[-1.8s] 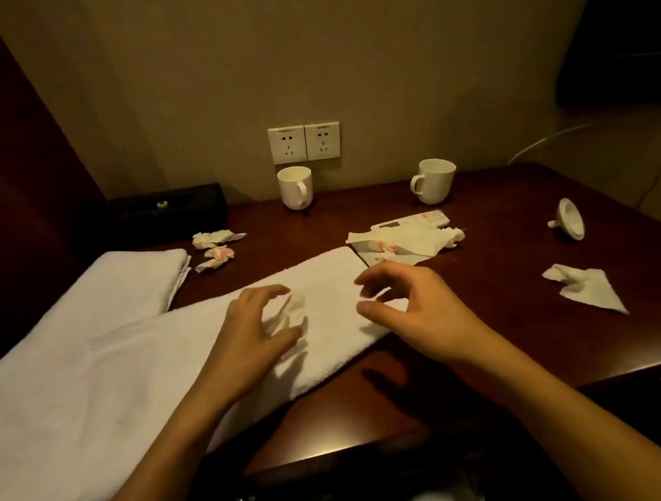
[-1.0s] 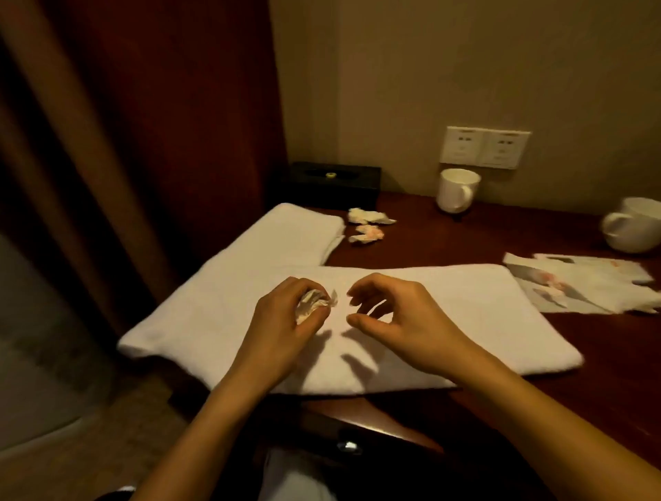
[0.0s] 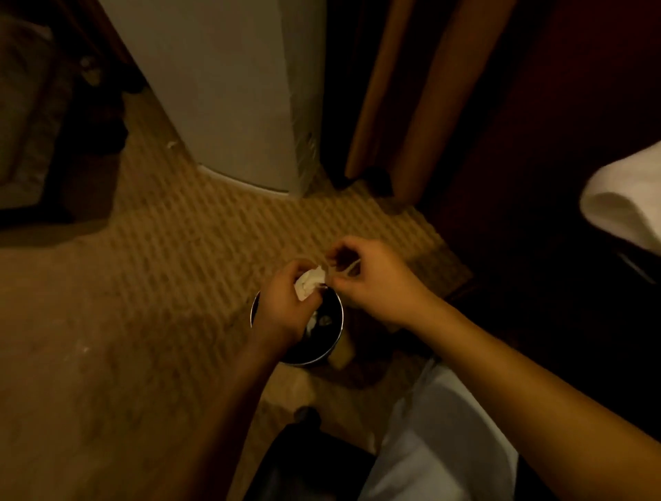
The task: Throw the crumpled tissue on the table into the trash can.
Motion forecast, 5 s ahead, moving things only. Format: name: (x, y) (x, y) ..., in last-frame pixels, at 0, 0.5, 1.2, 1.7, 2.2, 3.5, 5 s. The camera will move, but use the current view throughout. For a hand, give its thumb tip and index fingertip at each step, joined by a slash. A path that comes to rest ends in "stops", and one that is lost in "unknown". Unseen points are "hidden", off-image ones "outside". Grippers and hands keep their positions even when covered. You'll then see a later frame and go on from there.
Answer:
pink-stained crumpled tissue: outside outside outside outside outside outside (288, 312)
twisted white tissue: outside outside outside outside outside outside (308, 291)
left hand: (326, 286)/(322, 271) (315, 307)/(291, 270) outside outside outside outside (291, 312)/(285, 301)
right hand: (326, 279)/(325, 259) (328, 316)/(330, 280) outside unknown

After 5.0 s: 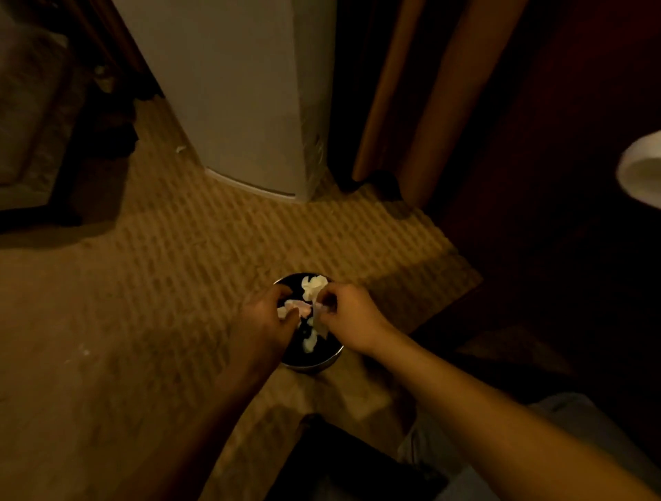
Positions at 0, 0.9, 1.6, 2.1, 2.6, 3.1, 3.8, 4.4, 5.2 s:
flat napkin with stained tissue wads: hidden hidden hidden hidden hidden hidden hidden outside (379, 255)
left hand: (298, 307)/(293, 297) outside unknown
right hand: (321, 310)/(319, 301) outside unknown

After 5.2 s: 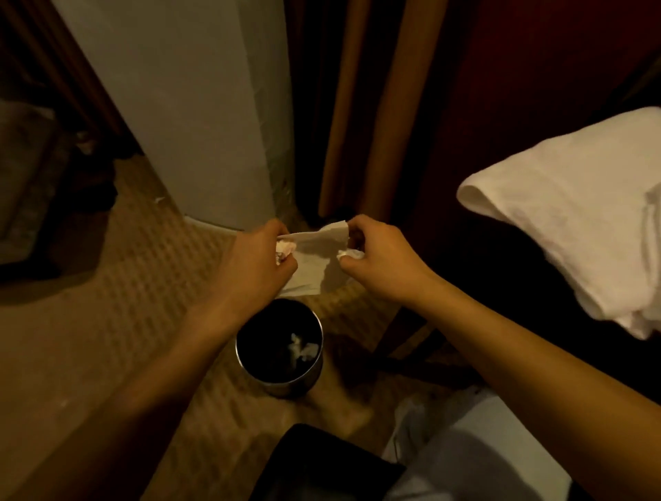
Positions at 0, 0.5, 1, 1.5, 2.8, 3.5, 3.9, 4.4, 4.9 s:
flat napkin with stained tissue wads: (315, 259) (287, 324) (282, 326) (297, 348) stops
left hand: (294, 251)/(292, 236) (268, 313)/(259, 302) (272, 326)/(257, 307) (291, 310)/(269, 274) outside unknown
right hand: (340, 250)/(341, 228) (303, 305)/(305, 286) (281, 322)/(286, 298) (300, 314)/(306, 280) outside unknown

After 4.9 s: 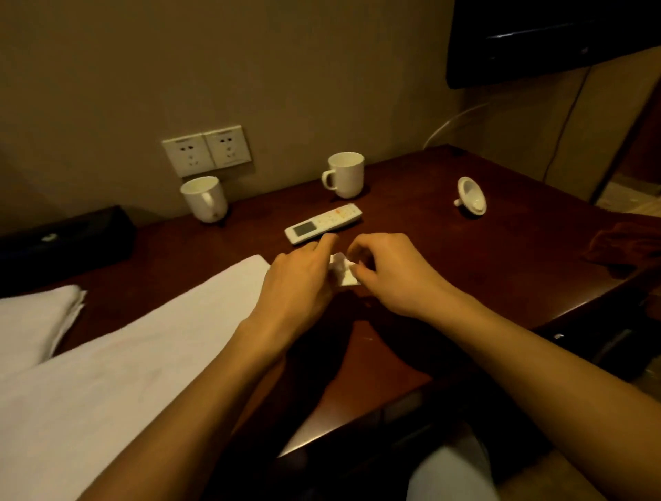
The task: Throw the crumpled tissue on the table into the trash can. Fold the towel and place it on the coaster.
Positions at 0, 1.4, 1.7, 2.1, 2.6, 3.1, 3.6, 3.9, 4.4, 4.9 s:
loosely folded white tissue: (344, 270) hidden hidden outside outside hidden hidden hidden hidden hidden
white towel: (119, 387) (119, 387) (119, 387) (119, 387) (119, 387) (119, 387) (119, 387) (119, 387) (119, 387) (167, 375)

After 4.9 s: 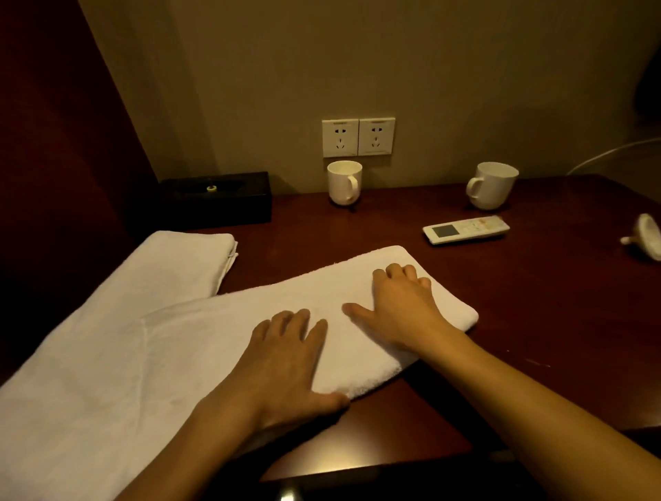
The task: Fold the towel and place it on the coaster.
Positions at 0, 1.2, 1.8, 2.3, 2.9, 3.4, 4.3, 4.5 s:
white towel: (299, 336) outside outside outside outside stops
left hand: (350, 389)/(329, 315) outside outside outside (627, 238)/(616, 206) (493, 351)/(486, 319) outside outside
right hand: (343, 301)/(373, 278) outside outside outside (629, 223)/(633, 204) (488, 322)/(484, 300) (644, 279)/(634, 267) outside

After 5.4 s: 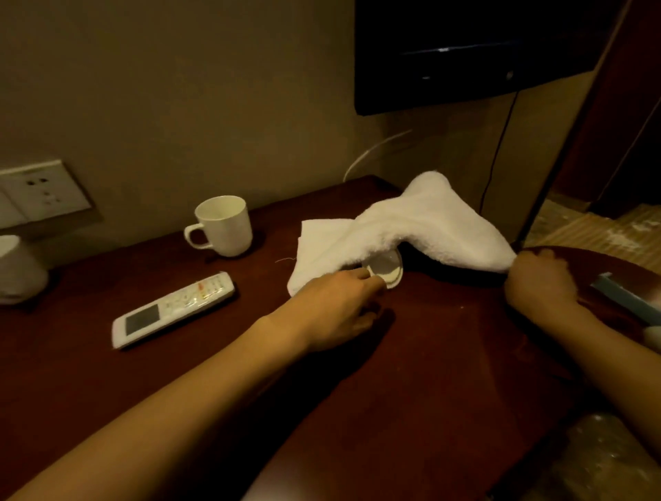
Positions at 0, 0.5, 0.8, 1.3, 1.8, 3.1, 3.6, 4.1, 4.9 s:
white remote control: (174, 309) (174, 309) (174, 309) (151, 315) (167, 308) (413, 318) hidden hidden (425, 306)
white mug: (224, 226) (224, 226) (224, 226) (224, 226) (224, 226) (224, 226) (224, 226) (224, 226) (286, 222)
left hand: (382, 310)/(380, 293) (198, 342)/(208, 311) (78, 381)/(94, 337) (102, 347)/(104, 308) (152, 330)/(151, 285) (381, 291)/(376, 261) (193, 241)/(172, 216) (193, 237)/(188, 238) (277, 234)/(277, 248)
right hand: (523, 281)/(532, 268) (432, 280)/(450, 289) (257, 307)/(279, 293) (160, 320)/(178, 292) (174, 323)/(177, 289) (418, 288)/(420, 264) (278, 268)/(297, 238) (232, 267)/(247, 241) (267, 265)/(278, 241)

